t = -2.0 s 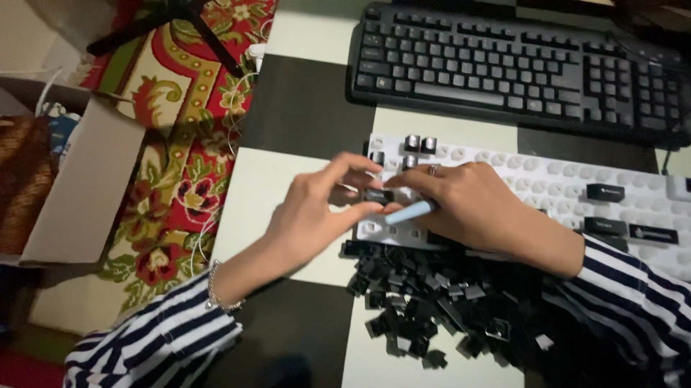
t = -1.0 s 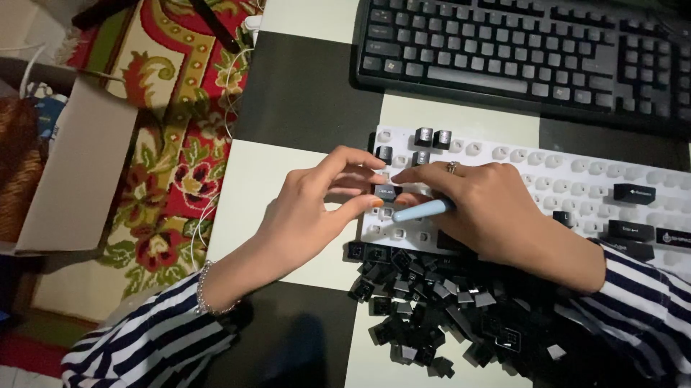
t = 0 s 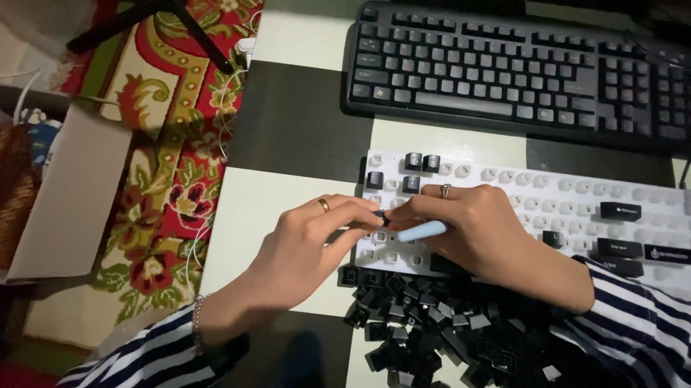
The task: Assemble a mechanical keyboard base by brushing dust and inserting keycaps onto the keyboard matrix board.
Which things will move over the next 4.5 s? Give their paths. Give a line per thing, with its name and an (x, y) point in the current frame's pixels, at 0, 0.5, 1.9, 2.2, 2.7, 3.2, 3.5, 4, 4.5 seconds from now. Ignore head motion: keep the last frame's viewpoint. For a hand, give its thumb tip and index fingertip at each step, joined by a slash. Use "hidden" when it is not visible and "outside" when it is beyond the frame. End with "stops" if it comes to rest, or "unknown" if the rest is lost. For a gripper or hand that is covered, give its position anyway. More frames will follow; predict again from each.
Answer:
light blue handled brush: (434, 228) (424, 228) outside outside outside outside outside outside outside
black Shift keycap: hidden hidden hidden hidden (478, 366) (484, 367) (485, 367) outside outside
left hand: (365, 237)/(373, 219) (347, 237)/(367, 225) (424, 344)/(433, 317) (417, 331)/(404, 316) outside/(460, 352) outside/(474, 371) (463, 385)/(478, 365) outside outside
right hand: (423, 246)/(400, 221) (418, 245)/(393, 219) outside/(448, 369) (478, 385)/(479, 344) (496, 369)/(497, 351) (499, 378)/(506, 360) (500, 376)/(522, 370) outside outside

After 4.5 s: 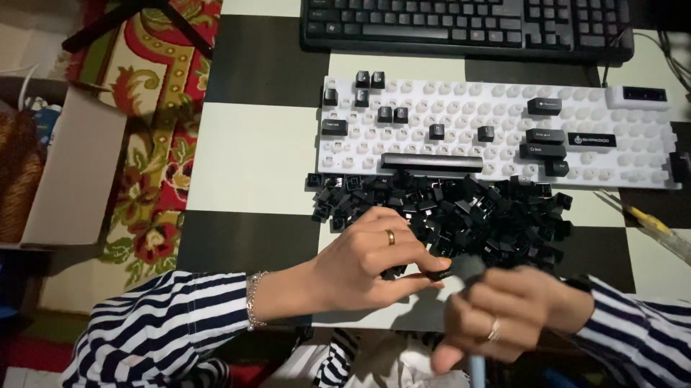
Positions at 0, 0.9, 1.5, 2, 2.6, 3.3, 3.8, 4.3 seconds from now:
light blue handled brush: (475, 329) (480, 288) (398, 153) (389, 148) (381, 169) (382, 153) (376, 157) (389, 146)
black Shift keycap: (437, 273) (384, 214) (335, 145) (329, 135) (329, 133) (332, 134) (335, 136) (333, 141)
left hand: (433, 288)/(440, 268) (365, 230)/(360, 216) (330, 158)/(329, 135) (324, 151)/(325, 139) (317, 151)/(326, 137) (317, 154)/(323, 139) (318, 150)/(320, 141) (321, 154)/(321, 136)
right hand: (436, 355)/(461, 313) (434, 274)/(436, 254) (378, 165)/(362, 140) (365, 162)/(352, 133) (365, 163)/(368, 146) (370, 165)/(360, 149) (370, 167)/(367, 146) (378, 163)/(366, 135)

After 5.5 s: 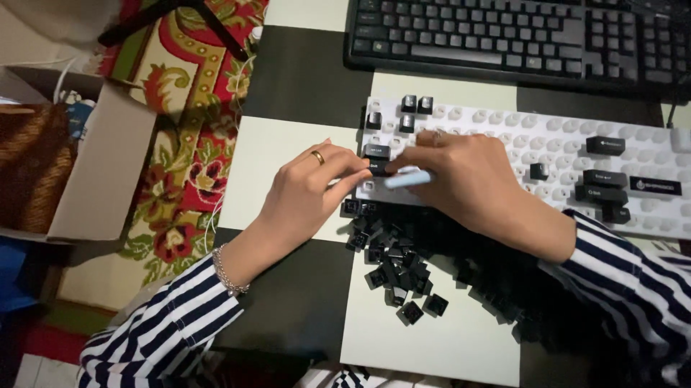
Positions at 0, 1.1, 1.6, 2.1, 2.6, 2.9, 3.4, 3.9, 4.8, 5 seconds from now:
light blue handled brush: (420, 178) (622, 288) (599, 300) (523, 275) (534, 266) (513, 263) (509, 269) (510, 268) (496, 319) (488, 321)
black Shift keycap: (379, 168) (392, 172) stops
black Fn keycap: hidden hidden hidden hidden hidden hidden hidden hidden (464, 279) (467, 293)
pile of black keycaps: (443, 253) (443, 253) (475, 257) (453, 258) (446, 260) (446, 259) (445, 264) (498, 248) stops
left hand: (366, 177)/(357, 169) (465, 293)/(472, 229) (458, 364)/(468, 218) (458, 345)/(462, 225) (448, 331)/(446, 202) (449, 331)/(437, 215) (420, 243)/(424, 214) (421, 231)/(429, 212) (462, 291)/(451, 268) (468, 307)/(449, 289)
right hand: (403, 188)/(396, 168) (545, 277)/(538, 222) (542, 364)/(552, 268) (485, 321)/(479, 258) (476, 306)/(486, 248) (464, 306)/(468, 244) (464, 306)/(460, 250) (466, 297)/(458, 251) (459, 346)/(447, 324) (457, 356)/(450, 343)

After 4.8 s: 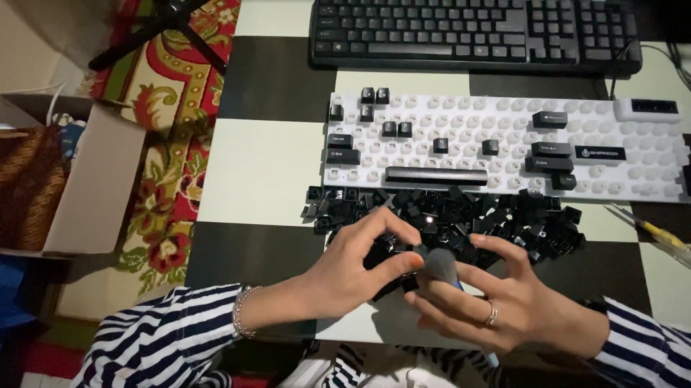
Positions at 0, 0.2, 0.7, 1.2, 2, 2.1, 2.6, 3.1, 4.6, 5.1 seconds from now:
light blue handled brush: (456, 289) (448, 292) (461, 298) (445, 302) (465, 289) (463, 292) (449, 303) (451, 308) (490, 218) (422, 188)
black Fn keycap: (419, 251) (422, 264) (423, 265) (420, 262) (423, 263) (423, 261) (420, 262) (420, 263) (386, 200) (366, 186)
left hand: (415, 261)/(408, 243) (422, 276)/(407, 262) (419, 281)/(400, 263) (417, 278)/(397, 265) (417, 281)/(397, 266) (418, 279)/(398, 262) (416, 280)/(400, 265) (416, 280)/(403, 266) (382, 205)/(386, 192) (361, 193)/(356, 179)
right hand: (424, 318)/(408, 297) (422, 328)/(412, 314) (418, 326)/(413, 299) (425, 334)/(432, 322) (428, 312)/(426, 291) (424, 313)/(418, 293) (426, 334)/(432, 317) (423, 341)/(436, 323) (439, 232)/(440, 194) (382, 200)/(377, 179)

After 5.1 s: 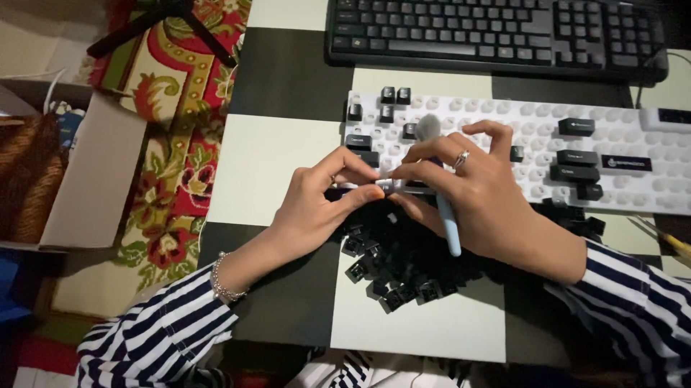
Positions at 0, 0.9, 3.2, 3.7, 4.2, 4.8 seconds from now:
light blue handled brush: (442, 189) (417, 173) hidden (473, 255) (543, 293) (531, 250)
black Fn keycap: (384, 185) (368, 169) (372, 175) stops
pile of black keycaps: (416, 250) (416, 250) (416, 250) (427, 245) (456, 239) (451, 241)
left hand: (379, 192)/(373, 178) (362, 179)/(355, 163) (456, 294)/(469, 251) (429, 321)/(438, 212) (405, 350)/(424, 240) (420, 328)/(422, 203)
right hand: (399, 200)/(396, 179) (383, 185)/(386, 166) (572, 366)/(554, 360) (435, 279)/(432, 238) (496, 333)/(502, 276) (488, 321)/(495, 234)

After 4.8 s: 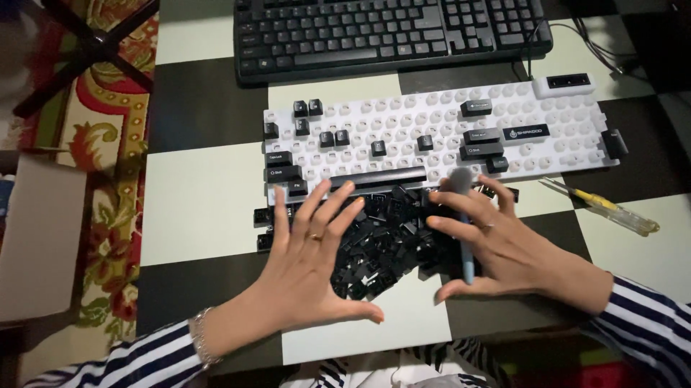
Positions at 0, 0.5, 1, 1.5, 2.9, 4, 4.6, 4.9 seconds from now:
light blue handled brush: (465, 226) (417, 220) (434, 209) (438, 236) (433, 289) (422, 302) (430, 285) (423, 285)
pile of black keycaps: (389, 235) (374, 241) (369, 245) (386, 220) stops
left hand: (379, 325)/(355, 204) (387, 289)/(369, 201) (386, 290)/(363, 200) (381, 259)/(380, 220) (379, 268)/(383, 242) (371, 268)/(376, 239) (381, 286)/(380, 241) (375, 274)/(369, 231)
right hand: (442, 302)/(431, 219) (394, 278)/(383, 210) (405, 220)/(385, 192) (395, 245)/(389, 226) (392, 316)/(387, 279) (387, 331)/(390, 312) (394, 316)/(400, 292) (392, 301)/(395, 290)

